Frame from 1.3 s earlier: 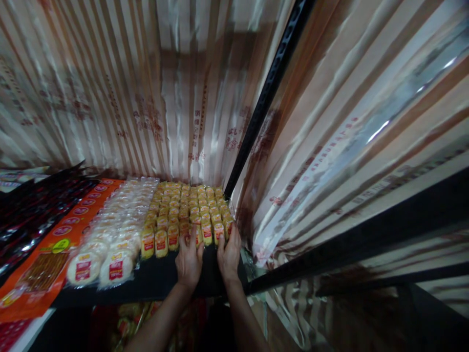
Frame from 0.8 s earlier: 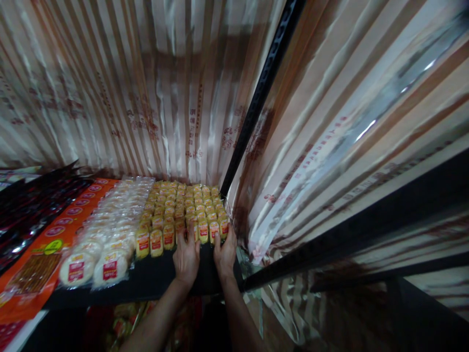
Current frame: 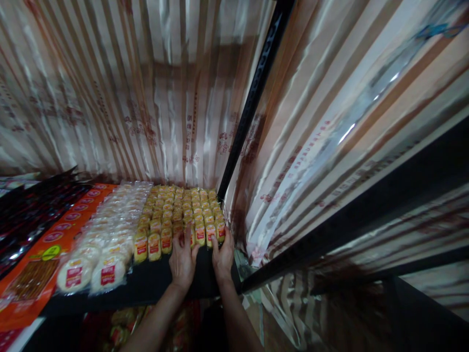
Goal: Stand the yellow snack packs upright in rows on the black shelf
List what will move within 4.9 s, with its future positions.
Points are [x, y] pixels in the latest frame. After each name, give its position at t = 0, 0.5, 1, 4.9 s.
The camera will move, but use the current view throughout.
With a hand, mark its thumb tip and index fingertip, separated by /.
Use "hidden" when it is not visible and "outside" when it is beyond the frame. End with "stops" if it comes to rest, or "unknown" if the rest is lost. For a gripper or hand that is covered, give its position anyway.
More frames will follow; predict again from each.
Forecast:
left hand: [194, 243]/[189, 225] [219, 251]/[226, 238] [218, 250]/[226, 235] [215, 246]/[218, 228]
right hand: [216, 236]/[225, 227] [229, 238]/[227, 229] [229, 235]/[227, 227] [216, 193]/[202, 200]

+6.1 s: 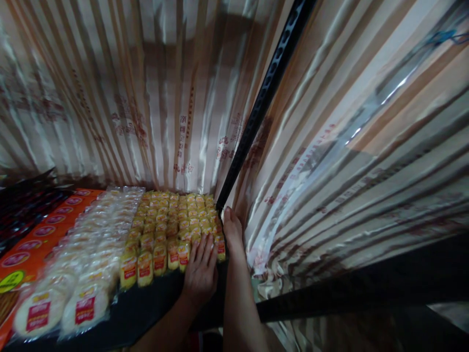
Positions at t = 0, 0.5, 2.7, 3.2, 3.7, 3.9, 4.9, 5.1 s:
yellow snack pack with red label: hidden hidden hidden hidden outside outside [194, 348] [205, 314]
right hand: [227, 209]/[225, 207] [222, 256]/[224, 242] outside outside outside outside [198, 334]/[202, 321] [209, 304]/[212, 297]

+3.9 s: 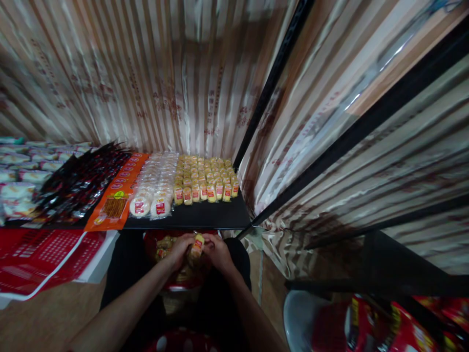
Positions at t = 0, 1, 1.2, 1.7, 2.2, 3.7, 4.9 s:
yellow snack pack with red label: [197, 247] [222, 217] [227, 208] [239, 176] [241, 162] [237, 172] [236, 170]
left hand: [197, 242]/[197, 238] [222, 212]/[220, 208] [228, 204]/[226, 200] [238, 173]/[241, 166] [241, 160]/[245, 156] [243, 166]/[242, 164] [210, 238]/[217, 235]
right hand: [204, 247]/[200, 238] [226, 217]/[227, 218] [231, 209]/[232, 210] [243, 183]/[247, 177] [239, 182]/[243, 177] [234, 189]/[240, 180] [212, 234]/[207, 224]

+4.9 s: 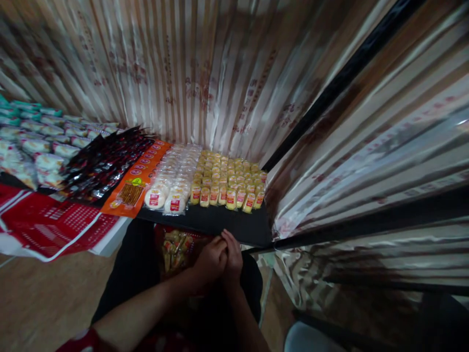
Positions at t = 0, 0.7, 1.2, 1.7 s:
right hand: [225, 246]/[221, 233] [192, 262]/[189, 260] [188, 259]/[185, 257] unknown

